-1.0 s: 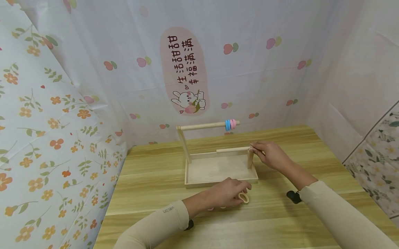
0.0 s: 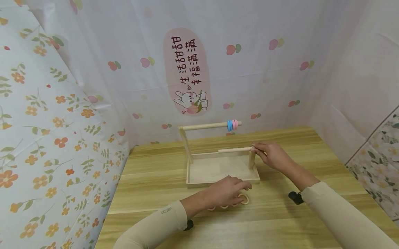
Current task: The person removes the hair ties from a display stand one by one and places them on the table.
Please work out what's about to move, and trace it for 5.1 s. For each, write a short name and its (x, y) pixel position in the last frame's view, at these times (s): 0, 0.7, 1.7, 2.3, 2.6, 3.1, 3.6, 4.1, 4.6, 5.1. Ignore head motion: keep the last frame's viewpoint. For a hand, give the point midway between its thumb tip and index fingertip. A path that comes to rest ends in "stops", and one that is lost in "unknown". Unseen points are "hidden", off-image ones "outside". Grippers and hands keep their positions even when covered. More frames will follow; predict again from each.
left hand: (250, 195) (240, 180) (221, 164) (203, 154) (193, 147) (182, 137) (183, 127) (186, 125) stops

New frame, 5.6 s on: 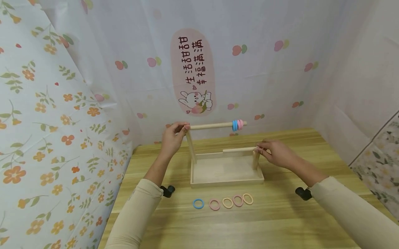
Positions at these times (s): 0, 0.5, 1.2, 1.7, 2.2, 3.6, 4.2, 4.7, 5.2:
pink hair tie: (241, 124) (241, 124) (242, 124) (242, 124) (244, 124) (252, 124) (253, 127) (252, 129) (250, 133)
right hand: (258, 150) (253, 129) (243, 124) (242, 124) (245, 124) (252, 124) (253, 127) (252, 130) (251, 133)

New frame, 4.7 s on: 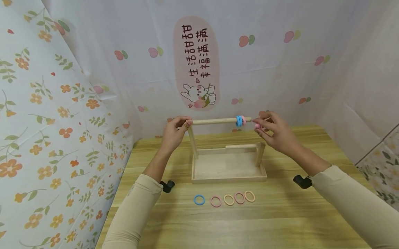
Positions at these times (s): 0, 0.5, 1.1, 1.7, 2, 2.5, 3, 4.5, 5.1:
pink hair tie: (257, 126) (255, 130) (249, 135) (244, 143) (241, 147) (237, 155) (231, 163) (215, 184) (208, 190)
right hand: (257, 127) (256, 130) (252, 137) (246, 146) (244, 149) (236, 155) (230, 163) (218, 186) (210, 196)

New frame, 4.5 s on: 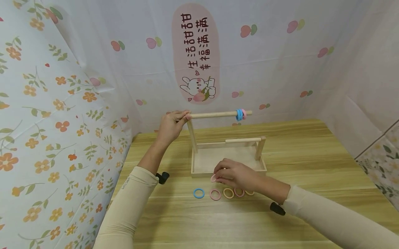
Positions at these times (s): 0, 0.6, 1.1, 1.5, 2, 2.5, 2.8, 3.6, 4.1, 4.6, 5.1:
pink hair tie: (214, 178) (208, 185) (204, 193) (200, 198) (196, 211) stops
right hand: (218, 181) (210, 191) (209, 198) (205, 202) (205, 203) (210, 189) (215, 178) (227, 153) (232, 139) (238, 128) (244, 119)

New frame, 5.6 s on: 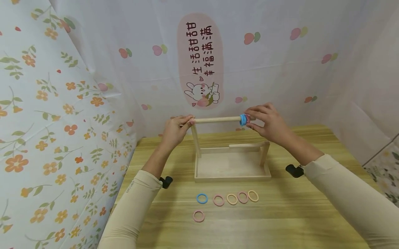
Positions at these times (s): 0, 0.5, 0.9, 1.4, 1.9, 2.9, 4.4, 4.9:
pink hair tie: (248, 119) (248, 120) (249, 120) (252, 119) (255, 118) (259, 123) (255, 132) (249, 140)
right hand: (249, 119) (248, 119) (250, 120) (253, 119) (256, 119) (260, 124) (260, 136) (255, 145)

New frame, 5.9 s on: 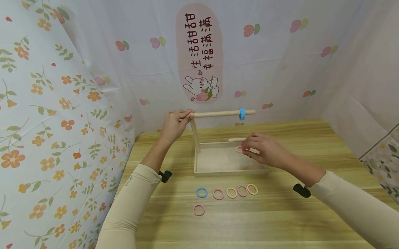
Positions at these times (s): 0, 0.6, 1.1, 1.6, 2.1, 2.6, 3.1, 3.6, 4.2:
pink hair tie: (241, 149) (234, 160) (230, 166) (228, 170) (223, 179) (220, 189) (218, 199) (218, 206) (220, 207)
right hand: (245, 154) (239, 163) (235, 169) (232, 173) (229, 182) (225, 191) (222, 201) (221, 209) (223, 204)

